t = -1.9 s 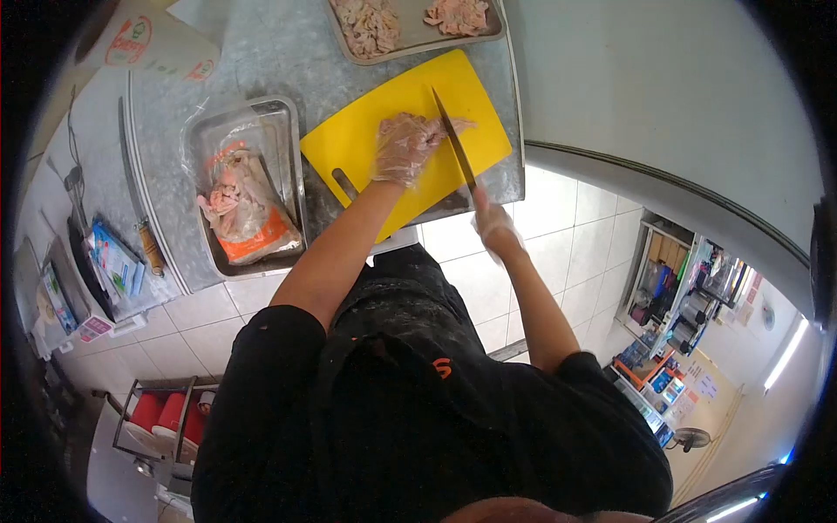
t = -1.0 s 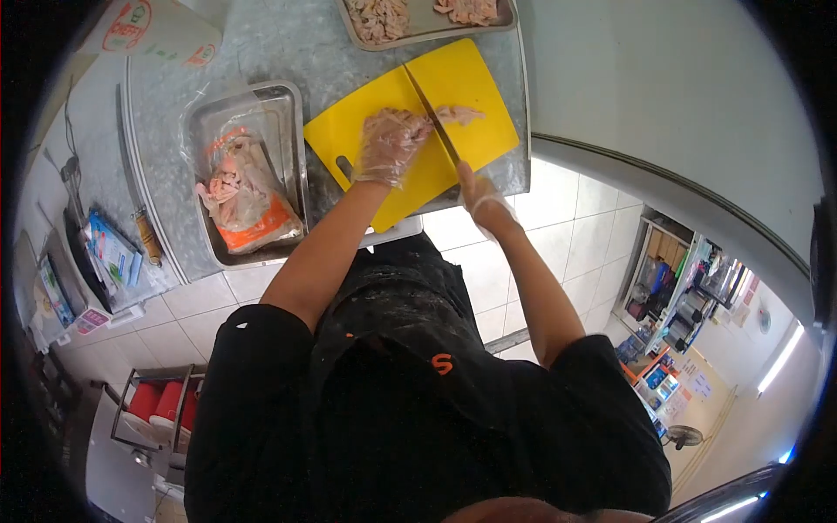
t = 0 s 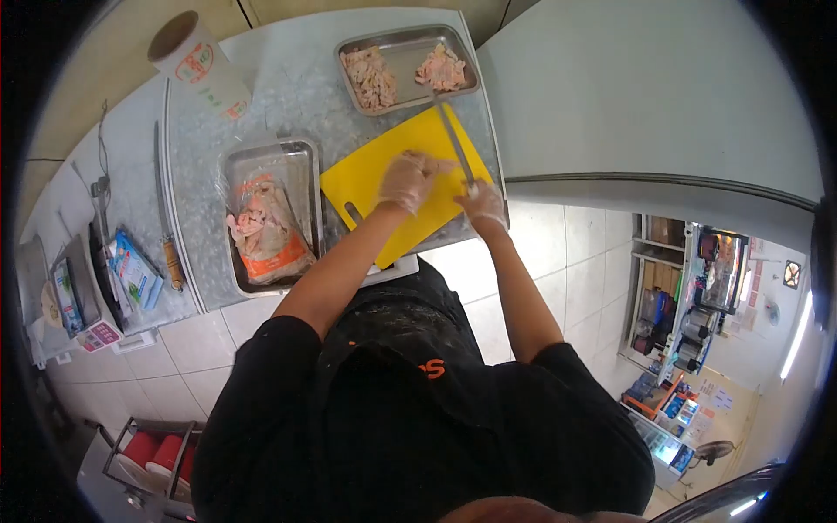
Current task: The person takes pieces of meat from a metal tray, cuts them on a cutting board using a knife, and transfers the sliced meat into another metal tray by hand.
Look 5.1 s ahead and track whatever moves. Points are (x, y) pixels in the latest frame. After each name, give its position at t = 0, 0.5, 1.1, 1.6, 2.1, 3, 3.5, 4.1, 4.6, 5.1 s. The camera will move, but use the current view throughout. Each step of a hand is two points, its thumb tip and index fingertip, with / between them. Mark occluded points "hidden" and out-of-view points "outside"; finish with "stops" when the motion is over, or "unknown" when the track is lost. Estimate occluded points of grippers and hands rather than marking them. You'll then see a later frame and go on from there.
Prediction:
white-handled kitchen knife: (458, 146) (431, 87) (483, 98) (454, 108) (417, 186) stops
raw meat piece: (437, 165) (442, 134) hidden hidden hidden hidden hidden hidden hidden hidden
raw meat piece: hidden hidden hidden hidden hidden (473, 30) (602, 100) (545, 42) hidden hidden
left hand: (433, 163)/(428, 162) (436, 124)/(426, 129) (357, 136)/(351, 121) (283, 242)/(263, 219) (244, 222)/(243, 215) (260, 218)/(252, 204) (260, 218)/(254, 204) (263, 215)/(255, 207) (243, 232)/(239, 225) (268, 272)/(238, 262)
right hand: (458, 198)/(471, 188) (447, 140)/(455, 136) (480, 124)/(484, 126) (460, 151)/(471, 140) (457, 123)/(458, 120) (499, 22)/(492, 19) (616, 115)/(593, 92) (573, 37)/(561, 25) (427, 140)/(423, 131) (267, 216)/(250, 206)

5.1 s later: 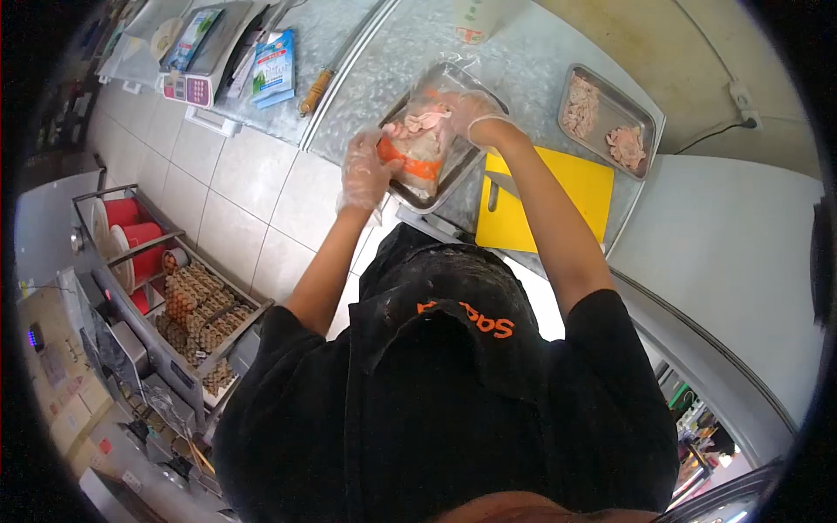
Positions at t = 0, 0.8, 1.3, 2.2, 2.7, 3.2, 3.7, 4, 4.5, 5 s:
white-handled kitchen knife: (505, 183) (505, 183) (505, 183) (505, 183) (505, 183) (505, 183) (505, 183) (567, 220) (574, 225) (580, 230)
clear and orange plastic bag of meat: (424, 141) (442, 129) (440, 135) (431, 139) (439, 127) stops
raw meat piece: (416, 123) (416, 123) (427, 106) (409, 116) (388, 115) (493, 175) (575, 200) (574, 197) (583, 203) (580, 222)
left hand: (404, 164)/(390, 134) (416, 152)/(396, 122) (439, 115)/(424, 91) (410, 126)/(408, 115) (390, 102)/(405, 103) (490, 159)/(495, 168) (558, 191)/(551, 184) (559, 187)/(555, 171) (588, 211)/(579, 204) (570, 223)/(568, 207)
right hand: (446, 124)/(438, 106) (463, 117)/(467, 116) (442, 128)/(440, 110) (428, 90)/(439, 93) (457, 108)/(467, 91) (505, 189)/(511, 191) (593, 213)/(595, 211) (585, 243)/(587, 235) (571, 322)/(573, 327) (568, 274)/(557, 283)

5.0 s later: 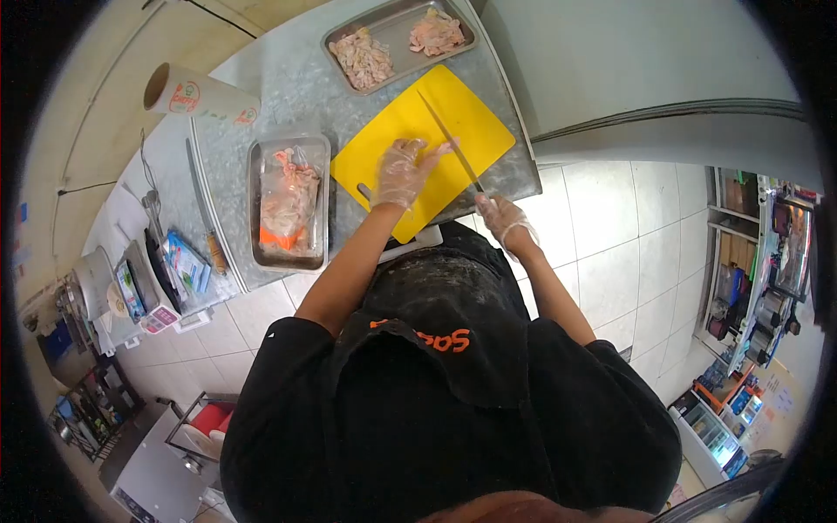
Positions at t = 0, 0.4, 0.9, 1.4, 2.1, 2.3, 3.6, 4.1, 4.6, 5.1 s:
white-handled kitchen knife: (456, 149) (434, 142) (460, 169) (442, 144) (476, 193) (442, 161) (446, 180) (405, 119) outside (462, 69)
raw meat piece: (437, 150) (438, 149) (432, 147) (428, 146) (425, 152) (425, 154) (424, 154) (437, 145) (433, 32) hidden
left hand: (436, 157)/(425, 146) (434, 157)/(430, 158) (431, 154)/(427, 156) (432, 153)/(428, 153) (429, 160)/(423, 153) (420, 172)/(411, 169) (410, 172)/(406, 170) (434, 152)/(431, 149) (428, 49)/(424, 42) (291, 152)/(285, 154)
right hand: (482, 197)/(491, 208) (464, 177)/(470, 196) (488, 215)/(491, 199) (476, 193)/(485, 180) (502, 227)/(517, 248) (474, 207)/(487, 217) (487, 221)/(484, 205) (440, 143)/(454, 135) (449, 35)/(460, 31) (474, 121)/(470, 112)

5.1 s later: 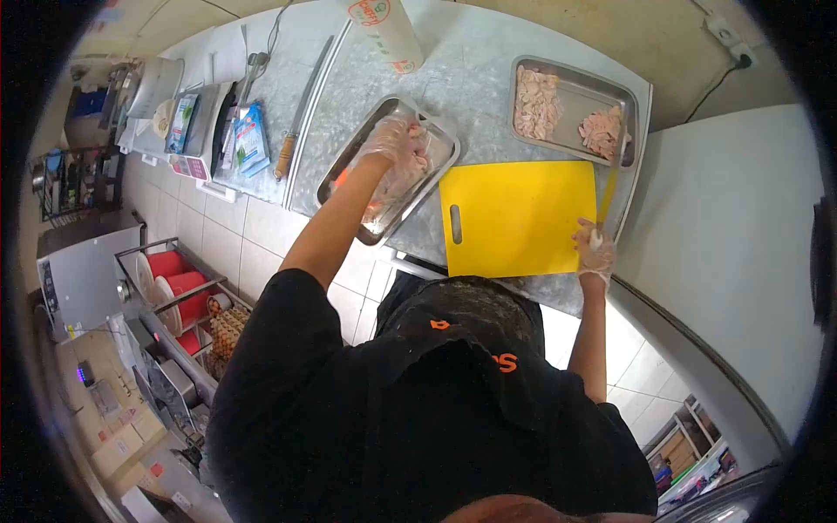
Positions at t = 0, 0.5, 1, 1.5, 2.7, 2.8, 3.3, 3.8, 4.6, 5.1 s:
white-handled kitchen knife: (609, 190) (601, 237) (588, 225) (623, 229) (550, 221) (550, 222) (543, 265) (537, 290) (530, 227) (531, 229)
raw meat piece: (413, 133) (422, 147) (520, 265) (561, 276) (546, 228) (546, 228) (546, 227) (537, 227) (531, 218) (531, 221)
left hand: (422, 132)/(414, 127) (433, 144)/(435, 145) (528, 256)/(536, 244) (566, 286)/(587, 276) (539, 234)/(540, 227) (539, 232)/(538, 227) (540, 225)/(535, 223) (533, 228)/(535, 219) (519, 221)/(519, 219) (520, 218)/(519, 216)
right hand: (582, 232)/(585, 222) (561, 271)/(567, 260) (526, 279)/(537, 270) (567, 286)/(569, 285) (547, 263)/(538, 275) (540, 275)/(540, 279) (526, 322)/(542, 305) (531, 328)/(522, 347) (517, 286)/(526, 282) (520, 296)/(534, 273)

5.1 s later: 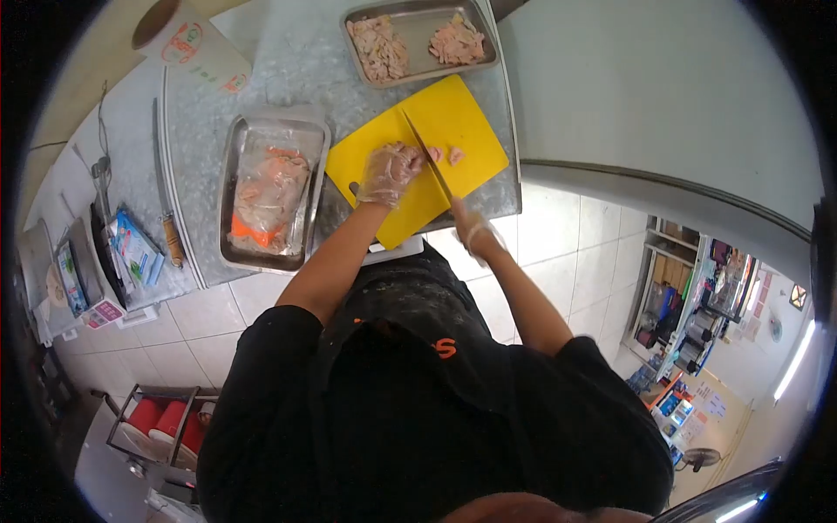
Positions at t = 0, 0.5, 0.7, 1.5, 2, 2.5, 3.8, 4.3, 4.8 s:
white-handled kitchen knife: (432, 163) (470, 133) (424, 110) (485, 20) (481, 110) (507, 148) (416, 109) (471, 104) (477, 145)
raw meat piece: hidden hidden hidden hidden hidden (272, 154) (430, 188) (463, 148) (474, 145)
left hand: (418, 159)/(416, 158) (424, 155)/(419, 146) (435, 154)/(431, 154) (410, 77)/(406, 72) (275, 163)/(277, 151) (278, 168)/(283, 155) (436, 195)/(429, 174) (428, 155)/(419, 151) (469, 150)/(470, 145)
right hand: (458, 227)/(457, 200) (470, 188)/(485, 182) (448, 154)/(461, 145) (496, 74)/(497, 70) (486, 164)/(482, 161) (493, 195)/(493, 193) (442, 186)/(444, 174) (488, 147)/(499, 145) (489, 187)/(481, 200)

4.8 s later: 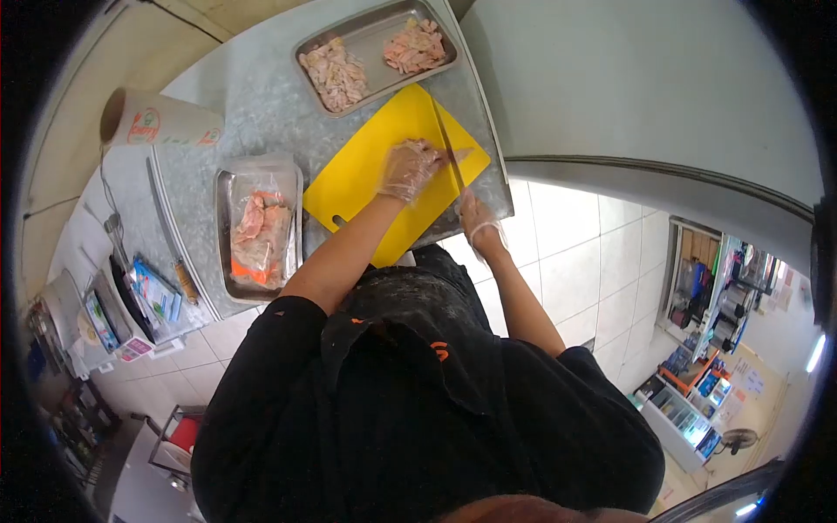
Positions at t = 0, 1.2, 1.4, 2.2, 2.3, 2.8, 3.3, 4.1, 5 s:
white-handled kitchen knife: (451, 154) (475, 205) (440, 154) (446, 178) (438, 160) (459, 201) (474, 231) (419, 79) outside
raw meat piece: (446, 156) (440, 156) (439, 155) (438, 154) (437, 154) (440, 153) (441, 152) (427, 134) (413, 42)
left hand: (441, 162)/(443, 156) (435, 166)/(432, 160) (427, 166)/(425, 160) (425, 163)/(420, 162) (426, 164)/(421, 163) (426, 163)/(421, 162) (414, 154)/(413, 148) (420, 147)/(417, 143) (426, 40)/(421, 35)
right hand: (468, 197)/(465, 210) (490, 242)/(489, 267) (464, 203)/(468, 219) (466, 234)/(473, 222) (468, 229)/(467, 202) (476, 252)/(478, 227) (495, 267)/(503, 281) (445, 114)/(453, 106) (424, 26)/(430, 22)

